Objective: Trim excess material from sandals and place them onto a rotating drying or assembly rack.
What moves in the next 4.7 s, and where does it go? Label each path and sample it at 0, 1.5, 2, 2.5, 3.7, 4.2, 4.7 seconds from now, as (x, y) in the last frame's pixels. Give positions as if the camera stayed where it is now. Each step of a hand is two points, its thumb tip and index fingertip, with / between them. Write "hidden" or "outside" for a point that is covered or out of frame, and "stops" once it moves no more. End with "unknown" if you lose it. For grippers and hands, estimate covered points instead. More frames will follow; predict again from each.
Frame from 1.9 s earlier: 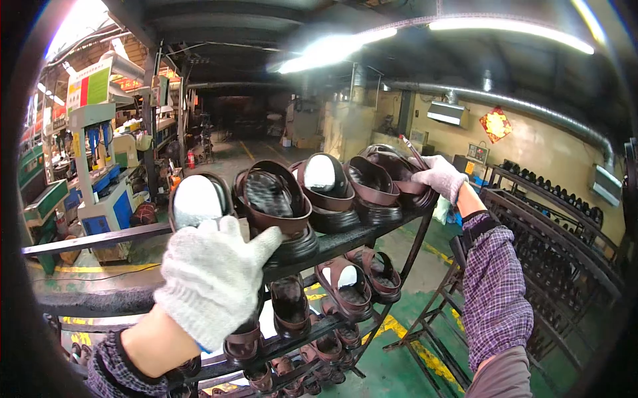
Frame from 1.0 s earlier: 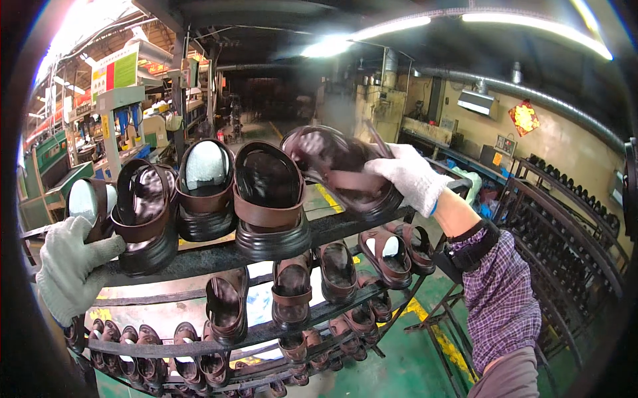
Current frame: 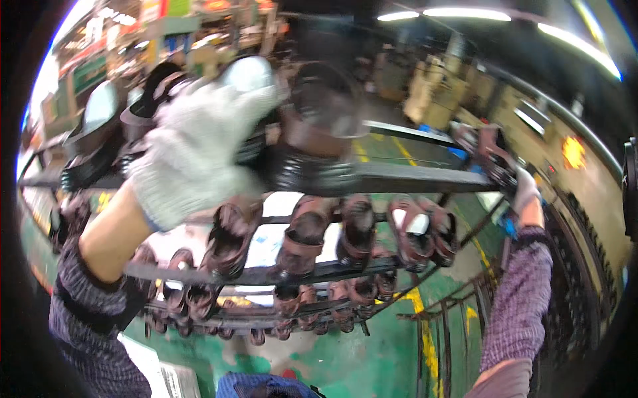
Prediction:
brown leather sandal: hidden hidden (108, 368) (103, 368) (424, 135) hidden hidden
right hand: (512, 164)/(505, 161) outside/(120, 387) (121, 377)/(110, 380) (126, 392)/(125, 374) (463, 175)/(467, 161) (296, 330)/(301, 320) (165, 379)/(169, 380)

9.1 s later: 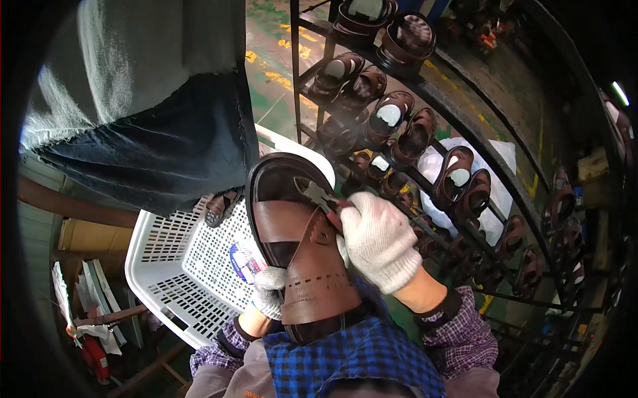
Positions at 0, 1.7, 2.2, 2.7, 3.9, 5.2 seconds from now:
brown leather sandal: (301, 247) (519, 246) (560, 277) hidden hidden hidden
brown leather sandal: (221, 207) (221, 207) (221, 207) hidden hidden (288, 199)
left hand: (254, 269)/(292, 259) (512, 303)/(511, 216) (527, 327)/(558, 266) (526, 307)/(550, 272) unknown
right hand: (339, 225)/(349, 216) (494, 293)/(480, 283) (533, 314)/(527, 291) unknown

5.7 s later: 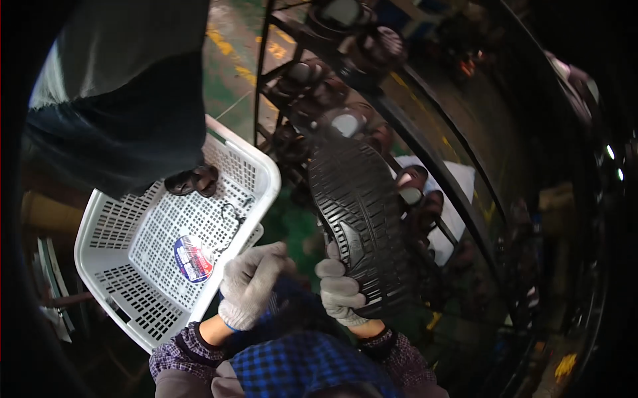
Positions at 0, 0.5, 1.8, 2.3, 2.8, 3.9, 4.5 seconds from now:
red-handled cutting pliers: hidden hidden (293, 277) (397, 293) hidden (323, 256) (264, 259)
brown leather sandal: (359, 224) (330, 259) (301, 226) (398, 235) (603, 276) hidden hidden
brown sandal with heel strap: (192, 181) (192, 181) (192, 181) (192, 181) (192, 181) (187, 240) (218, 303)
left hand: (273, 256)/(284, 253) (291, 293)/(312, 256) (279, 292)/(293, 260) (409, 269)/(423, 234) (500, 321)/(514, 293) (177, 277)/(179, 266) (166, 261)/(169, 228)
right hand: (361, 249)/(331, 245) (345, 295)/(338, 276) (308, 302)/(306, 284) (379, 320)/(379, 289) (584, 299)/(586, 289) (305, 265)/(306, 255) (280, 300)/(267, 280)

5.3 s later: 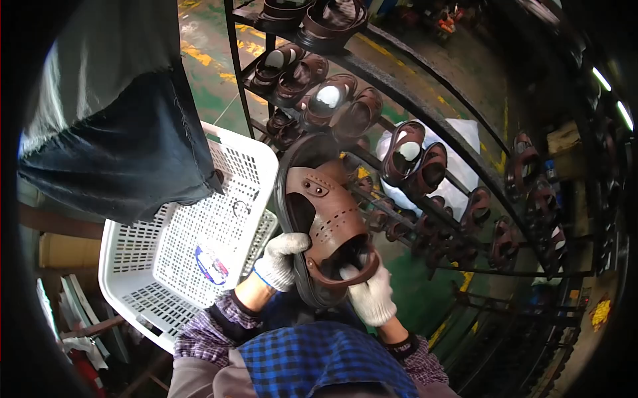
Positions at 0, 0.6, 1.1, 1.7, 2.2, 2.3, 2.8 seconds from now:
red-handled cutting pliers: hidden hidden hidden (335, 232) (333, 201) (338, 201) (367, 201)
brown sandal with heel strap: (323, 219) (351, 255) (390, 321) (323, 212) (322, 193) (330, 180) (329, 174)
brown sandal with heel strap: hidden hidden (310, 173) (311, 170) (305, 160) stops
left hand: (305, 244)/(317, 222) (341, 263)/(348, 259) (338, 361)/(338, 362) (304, 186)/(302, 180) (293, 171)/(290, 167) (301, 180)/(297, 173) (319, 187)/(313, 177)
right hand: (347, 268)/(349, 248) (355, 291)/(352, 288) (394, 336)/(395, 333) (327, 233)/(326, 230) (323, 204)/(327, 202) (329, 189)/(334, 188) (357, 203)/(363, 199)

